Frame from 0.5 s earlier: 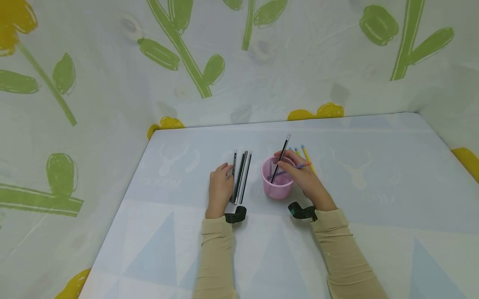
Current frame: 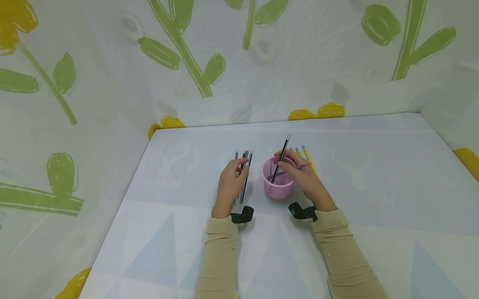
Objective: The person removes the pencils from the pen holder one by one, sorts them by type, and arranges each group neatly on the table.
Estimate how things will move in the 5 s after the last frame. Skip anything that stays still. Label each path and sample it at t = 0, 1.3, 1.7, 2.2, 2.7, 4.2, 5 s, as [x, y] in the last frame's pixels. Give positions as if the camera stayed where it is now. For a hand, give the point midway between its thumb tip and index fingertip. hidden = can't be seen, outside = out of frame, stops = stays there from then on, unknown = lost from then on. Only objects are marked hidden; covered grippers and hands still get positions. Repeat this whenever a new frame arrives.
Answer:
left hand: [247, 163] [262, 171] [262, 172] [263, 169] [262, 161] [275, 167] [275, 167]

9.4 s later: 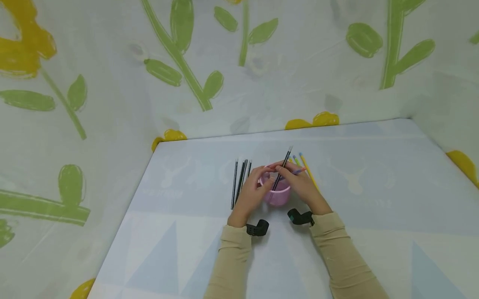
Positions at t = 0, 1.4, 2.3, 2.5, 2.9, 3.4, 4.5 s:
black striped pencil: [283, 169] [287, 165] [291, 162] [291, 162] [288, 166] [289, 168] [287, 169]
purple pencil: [289, 176] [291, 172] [291, 171] [291, 172] [293, 171] [300, 169] [348, 155]
right hand: [272, 168] [279, 161] [286, 158] [286, 158] [285, 157] [304, 143] [358, 138]

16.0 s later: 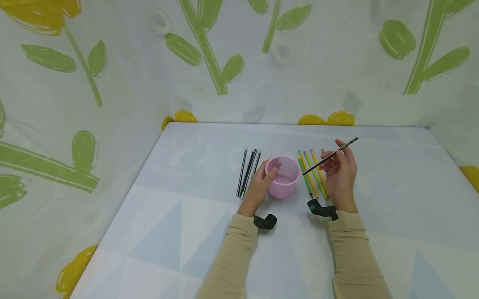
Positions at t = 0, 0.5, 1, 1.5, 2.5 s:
black striped pencil: [332, 154] [330, 153] [311, 153] [309, 151] [253, 134]
left hand: [276, 164] [276, 164] [276, 161] [286, 166] [249, 154]
right hand: [337, 144] [333, 144] [310, 149] [303, 153] [288, 161]

